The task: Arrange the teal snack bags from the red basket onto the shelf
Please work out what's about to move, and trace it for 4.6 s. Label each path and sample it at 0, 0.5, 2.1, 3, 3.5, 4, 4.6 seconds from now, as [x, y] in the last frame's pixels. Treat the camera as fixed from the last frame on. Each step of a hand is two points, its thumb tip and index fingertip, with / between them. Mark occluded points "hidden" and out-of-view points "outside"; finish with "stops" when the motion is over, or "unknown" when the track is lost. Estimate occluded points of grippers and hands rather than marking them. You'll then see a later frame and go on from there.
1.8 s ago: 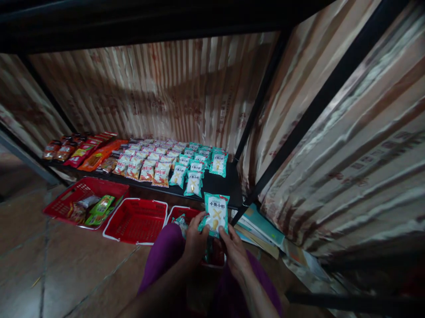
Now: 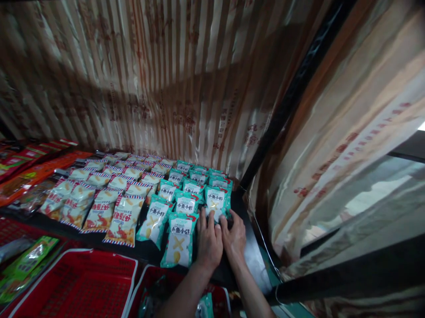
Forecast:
left hand: [215, 225]/[213, 212] [216, 226]/[213, 211] [225, 247]/[227, 232] unknown
right hand: [224, 216]/[228, 210] [229, 210]/[228, 205] [239, 233]/[235, 223] unknown

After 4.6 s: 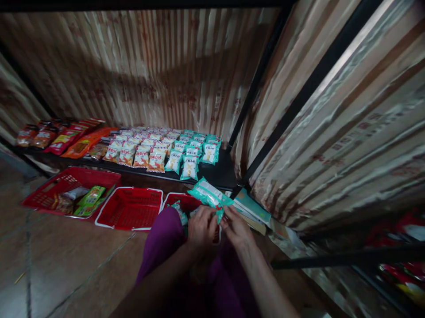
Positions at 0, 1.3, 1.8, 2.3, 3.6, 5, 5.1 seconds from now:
teal snack bag: [211, 196] [200, 204] [207, 219] [205, 225] [183, 204] [190, 221] [188, 222]
left hand: [213, 215]/[216, 213] [183, 207]/[183, 204] [197, 226]/[191, 209] [187, 221]/[191, 222] [184, 224]/[181, 223] [183, 222]/[181, 214] [181, 220]/[179, 211]

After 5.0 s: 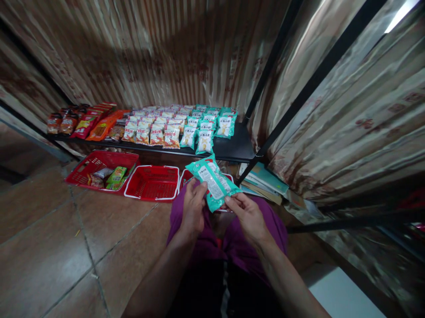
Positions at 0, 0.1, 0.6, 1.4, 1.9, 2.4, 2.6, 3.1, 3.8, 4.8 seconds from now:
teal snack bag: [213, 183] [212, 183] [209, 186] [211, 187] [213, 186] [217, 193] [215, 195] [216, 197] [221, 183] [210, 183]
left hand: [208, 182]/[204, 178] [206, 180]/[202, 175] [199, 180]/[198, 178] [199, 181]/[201, 180] [193, 179]/[181, 167] [200, 174]/[196, 174] [197, 173]/[192, 175] [197, 173]/[192, 176] [214, 182]/[209, 177] [206, 179]/[200, 174]
right hand: [224, 198]/[225, 200] [223, 199]/[225, 201] [222, 202]/[223, 208] [231, 197]/[232, 197] [234, 200]/[234, 199] [236, 201]/[236, 202] [237, 200]/[237, 203] [237, 200]/[240, 206] [235, 204]/[230, 202] [232, 200]/[235, 195]

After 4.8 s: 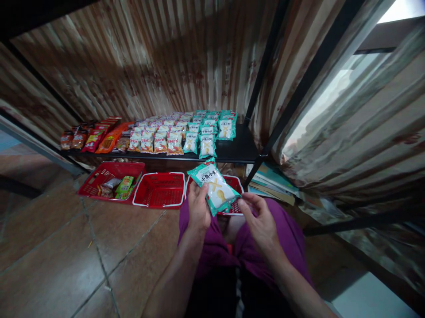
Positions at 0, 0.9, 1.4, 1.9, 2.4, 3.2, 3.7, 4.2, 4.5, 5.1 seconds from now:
teal snack bag: [214, 186] [216, 192] [217, 192] [217, 190] [220, 192] [226, 187] [226, 186] [227, 186] [227, 186] [230, 186]
left hand: [209, 183]/[203, 178] [202, 176]/[198, 179] [202, 175]/[198, 177] [211, 180]/[205, 178] [212, 181]/[206, 178] [227, 192]/[216, 181] [230, 197]/[217, 183] [229, 194]/[217, 182] [230, 195]/[217, 181] [231, 201]/[218, 182]
right hand: [237, 202]/[240, 197] [230, 209]/[231, 207] [232, 208]/[234, 211] [234, 206]/[235, 209] [242, 202]/[243, 206] [245, 202]/[246, 204] [244, 202]/[245, 203] [244, 203]/[244, 204] [243, 204]/[244, 206] [246, 202]/[247, 205]

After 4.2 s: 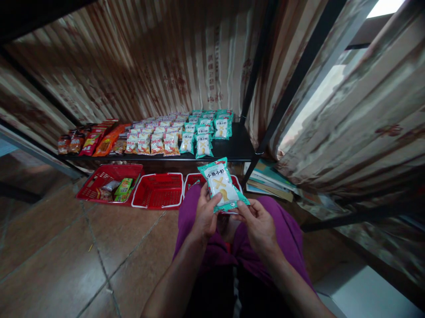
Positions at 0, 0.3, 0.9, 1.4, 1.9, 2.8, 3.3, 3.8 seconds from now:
teal snack bag: [221, 185] [222, 185] [225, 185] [237, 186] [239, 181] [220, 184] [225, 182] [236, 143]
left hand: [223, 193]/[212, 181] [224, 194]/[212, 181] [226, 200]/[213, 181] [238, 199]/[221, 181] [238, 185]/[225, 176] [221, 189]/[209, 178] [223, 184]/[213, 178] [231, 148]/[225, 142]
right hand: [238, 202]/[239, 203] [237, 203]/[239, 204] [240, 201]/[242, 204] [253, 202]/[252, 205] [255, 198]/[254, 199] [233, 201]/[230, 186] [238, 194]/[236, 189] [240, 151]/[241, 152]

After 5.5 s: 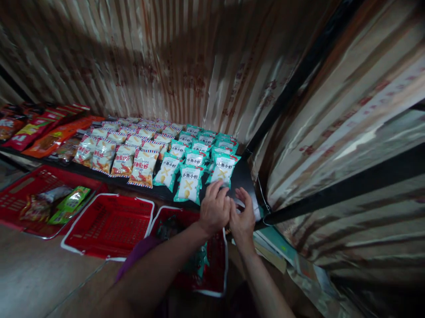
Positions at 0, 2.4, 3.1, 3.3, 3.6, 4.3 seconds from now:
teal snack bag: [222, 170] [221, 185] stops
teal snack bag: hidden [211, 282] outside outside outside outside
left hand: [228, 198]/[231, 189] [194, 260]/[189, 265] outside outside outside outside/[166, 306]
right hand: [231, 199]/[239, 189] outside/[224, 280] outside outside outside outside

